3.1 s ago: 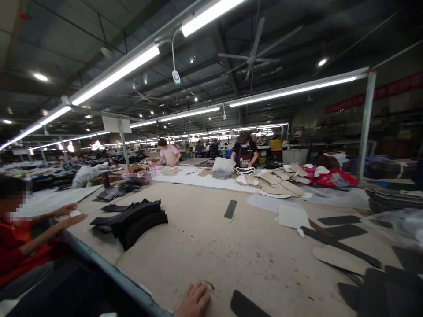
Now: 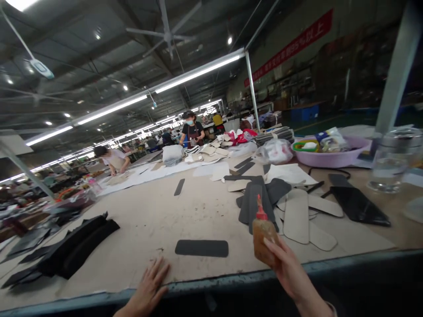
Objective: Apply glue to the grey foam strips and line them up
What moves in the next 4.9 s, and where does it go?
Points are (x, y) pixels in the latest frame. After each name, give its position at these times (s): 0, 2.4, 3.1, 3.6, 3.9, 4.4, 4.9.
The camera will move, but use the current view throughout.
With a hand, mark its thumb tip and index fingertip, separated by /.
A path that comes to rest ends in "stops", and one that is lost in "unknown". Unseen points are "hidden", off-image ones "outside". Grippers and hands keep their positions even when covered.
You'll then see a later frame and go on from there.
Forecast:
amber glue bottle with red nozzle: (264, 238) hidden (237, 259) (230, 251) (215, 253) (203, 256) (194, 260)
grey foam strip: (202, 248) hidden (216, 255) (215, 249) (213, 250) (218, 249) (217, 249)
left hand: (165, 290)/(166, 267) outside (176, 265)/(183, 239) (180, 263)/(182, 253) (174, 266)/(182, 266) (179, 263)/(188, 266) (180, 262)/(184, 271)

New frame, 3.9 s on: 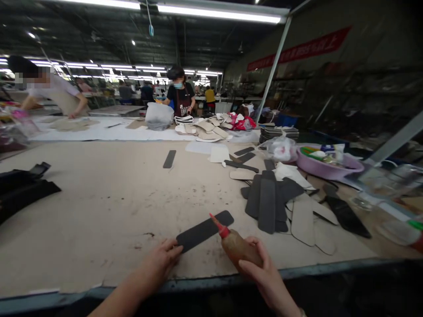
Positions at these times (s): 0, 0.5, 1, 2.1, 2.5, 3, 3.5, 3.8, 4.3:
amber glue bottle with red nozzle: (239, 250) (220, 250) (209, 254) (246, 236) (253, 237) (213, 251) (224, 261) (244, 250) (259, 234)
grey foam strip: (204, 231) (209, 227) stops
left hand: (175, 256)/(183, 255) (180, 251)/(188, 253) (181, 250)/(183, 259) (183, 247)/(184, 256) stops
right hand: (241, 260)/(245, 244) (228, 262)/(228, 246) (223, 271)/(211, 254) (252, 246)/(250, 232) (257, 244)/(259, 232) (220, 262)/(216, 245) (233, 273)/(227, 256) (252, 262)/(249, 245) (263, 241)/(265, 229)

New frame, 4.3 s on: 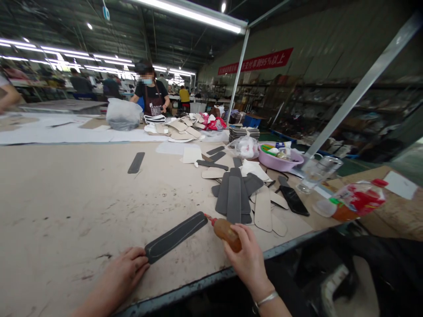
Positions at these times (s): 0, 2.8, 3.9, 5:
amber glue bottle with red nozzle: (226, 233) hidden (251, 235) (188, 264)
grey foam strip: (176, 236) (121, 169) stops
grey foam strip: (234, 198) (234, 198) (232, 193) (182, 237)
left hand: (147, 263)/(149, 268) (111, 180)/(110, 181) (233, 215)/(231, 210) (153, 265)/(157, 268)

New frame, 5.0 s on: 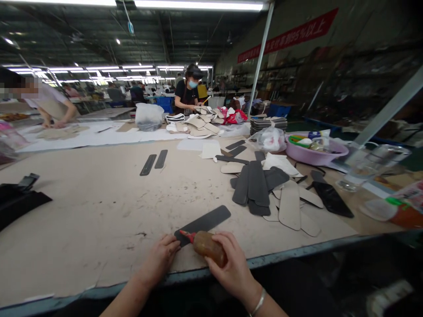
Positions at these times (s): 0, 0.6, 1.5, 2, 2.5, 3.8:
amber glue bottle with red nozzle: (208, 247) (217, 238) (249, 226) (248, 235) (268, 222) (234, 235)
grey foam strip: (203, 225) (203, 224) (201, 225) (197, 211) (201, 222) (200, 222)
right hand: (215, 257)/(213, 240) (222, 247)/(219, 233) (250, 232)/(253, 221) (246, 243)/(252, 232) (261, 228)/(276, 218) (238, 242)/(237, 230)

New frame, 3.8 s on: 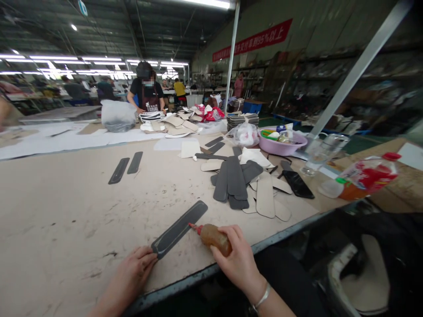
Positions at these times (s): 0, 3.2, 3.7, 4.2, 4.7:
amber glue bottle with red nozzle: (214, 238) hidden hidden (256, 226) (254, 231)
grey foam strip: (180, 229) (145, 164) stops
grey foam strip: (221, 181) (221, 181) (221, 175) (221, 177) (193, 212)
left hand: (155, 257)/(159, 261) (169, 168)/(169, 170) (233, 196)/(231, 192) (227, 190)/(228, 191) (168, 231)/(174, 230)

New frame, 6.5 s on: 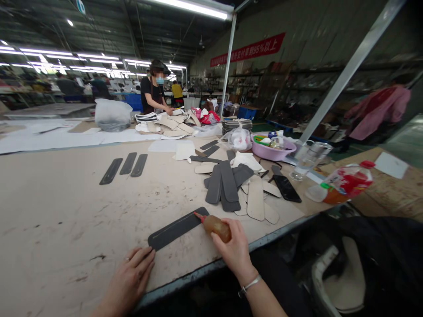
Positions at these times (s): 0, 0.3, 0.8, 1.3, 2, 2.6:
amber glue bottle with red nozzle: (217, 228) (224, 226) (217, 240) (182, 252) (211, 244) (215, 239)
right hand: (218, 234)/(220, 223) (224, 231)/(229, 221) (217, 244)/(223, 233) (185, 259)/(186, 245) (215, 250)/(216, 238) (216, 245)/(220, 234)

